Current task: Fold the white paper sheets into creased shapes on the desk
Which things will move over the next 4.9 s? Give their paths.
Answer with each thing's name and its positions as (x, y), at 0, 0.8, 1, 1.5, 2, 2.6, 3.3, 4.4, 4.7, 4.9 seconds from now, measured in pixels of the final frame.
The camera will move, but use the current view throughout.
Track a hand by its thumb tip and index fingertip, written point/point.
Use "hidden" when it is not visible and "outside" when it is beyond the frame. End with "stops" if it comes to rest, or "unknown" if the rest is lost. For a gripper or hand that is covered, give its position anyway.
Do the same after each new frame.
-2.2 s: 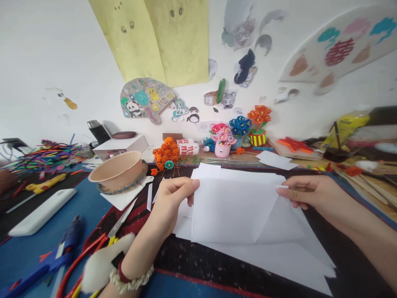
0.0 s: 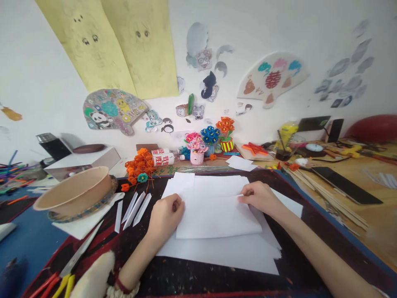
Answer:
white paper sheet: (215, 214) (212, 204) stops
left hand: (183, 204)/(181, 212) (179, 200)/(181, 201) (180, 200)/(189, 194) (183, 201)/(196, 203) (182, 207)/(204, 199) (195, 216)/(208, 207) (215, 254)/(225, 231) (218, 240)/(219, 217) (239, 267)/(236, 229) (253, 270)/(250, 234)
right hand: (240, 199)/(243, 202) (239, 194)/(237, 191) (242, 197)/(224, 189) (236, 202)/(213, 202) (233, 203)/(211, 201) (228, 206)/(205, 203) (226, 205)/(205, 204) (229, 207)/(205, 204) (227, 207)/(206, 204) (223, 210)/(206, 204)

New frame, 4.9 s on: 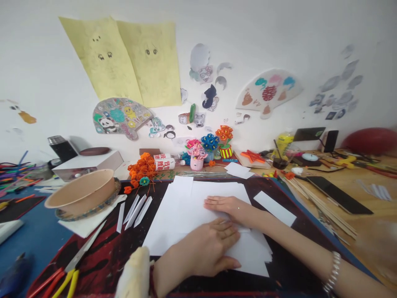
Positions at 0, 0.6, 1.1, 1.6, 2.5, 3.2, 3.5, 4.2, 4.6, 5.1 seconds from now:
left hand: (244, 270)/(243, 237) (261, 280)/(259, 243) (235, 271)/(241, 248) (202, 227)/(202, 205) (220, 242)/(215, 228) (207, 235)/(207, 234) (207, 235)/(207, 237) (207, 235)/(207, 233) (205, 230)/(207, 228) (196, 221)/(201, 226)
right hand: (219, 215)/(204, 208) (221, 212)/(204, 207) (225, 210)/(204, 207) (215, 229)/(207, 208) (209, 223)/(202, 200) (215, 241)/(204, 210) (213, 236)/(202, 215) (212, 238)/(200, 217) (212, 228)/(207, 225) (218, 216)/(212, 219)

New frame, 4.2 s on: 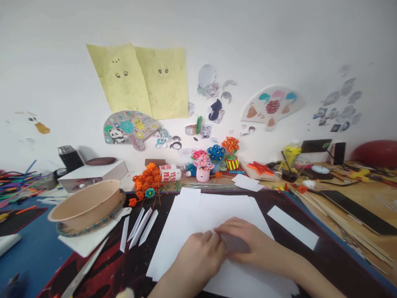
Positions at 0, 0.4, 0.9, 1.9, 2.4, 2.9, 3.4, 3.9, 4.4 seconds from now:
white paper sheet: (217, 222) (216, 220) (217, 223) (219, 217) (226, 223) (231, 222) (229, 225) (213, 207) (213, 208)
left hand: (221, 255)/(220, 252) (218, 249)/(220, 247) (208, 238)/(214, 244) (200, 210)/(205, 210) (214, 225)/(214, 225) (215, 228)/(213, 234) (217, 222)/(215, 236) (205, 216)/(196, 201) (205, 217)/(197, 201)
right hand: (228, 259)/(213, 234) (226, 246)/(220, 244) (234, 233)/(227, 236) (232, 236)/(221, 237) (236, 216)/(234, 227) (244, 204)/(253, 224) (242, 208)/(239, 223) (232, 216)/(240, 239) (234, 214)/(244, 237)

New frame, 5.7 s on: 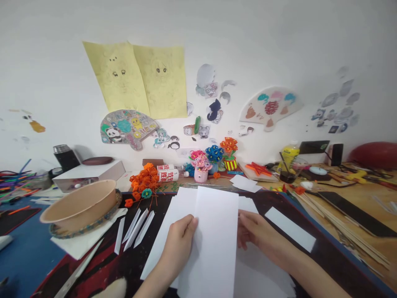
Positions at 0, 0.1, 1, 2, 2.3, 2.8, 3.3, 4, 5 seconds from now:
white paper sheet: (215, 234) (216, 237) (229, 229) (226, 230) (225, 230) (225, 229) (224, 229) (222, 229) (219, 232)
left hand: (196, 217)/(186, 234) (195, 221)/(188, 235) (219, 223)/(218, 235) (221, 230)/(214, 230) (216, 228)/(208, 230) (205, 227)/(197, 230) (193, 227)/(182, 228) (181, 223)/(177, 230) (198, 239)/(206, 229)
right hand: (237, 216)/(229, 230) (244, 202)/(230, 208) (245, 227)/(243, 229) (231, 226)/(233, 228) (231, 226)/(233, 229) (231, 227)/(232, 229) (231, 227)/(232, 229) (231, 228)/(232, 230) (214, 226)/(211, 221)

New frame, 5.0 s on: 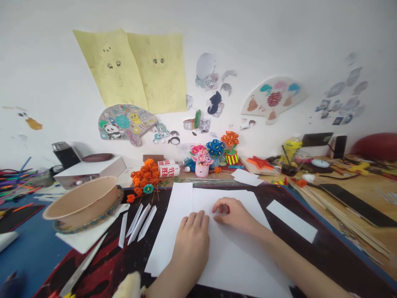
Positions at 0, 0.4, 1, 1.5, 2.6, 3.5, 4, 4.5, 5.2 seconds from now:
right hand: (216, 219)/(213, 214) (220, 220)/(213, 211) (226, 220)/(216, 208) (232, 219)/(222, 198) (250, 219)/(235, 200) (257, 219)/(240, 200) (239, 210)/(234, 205) (219, 220)/(220, 220) (220, 224)/(220, 211)

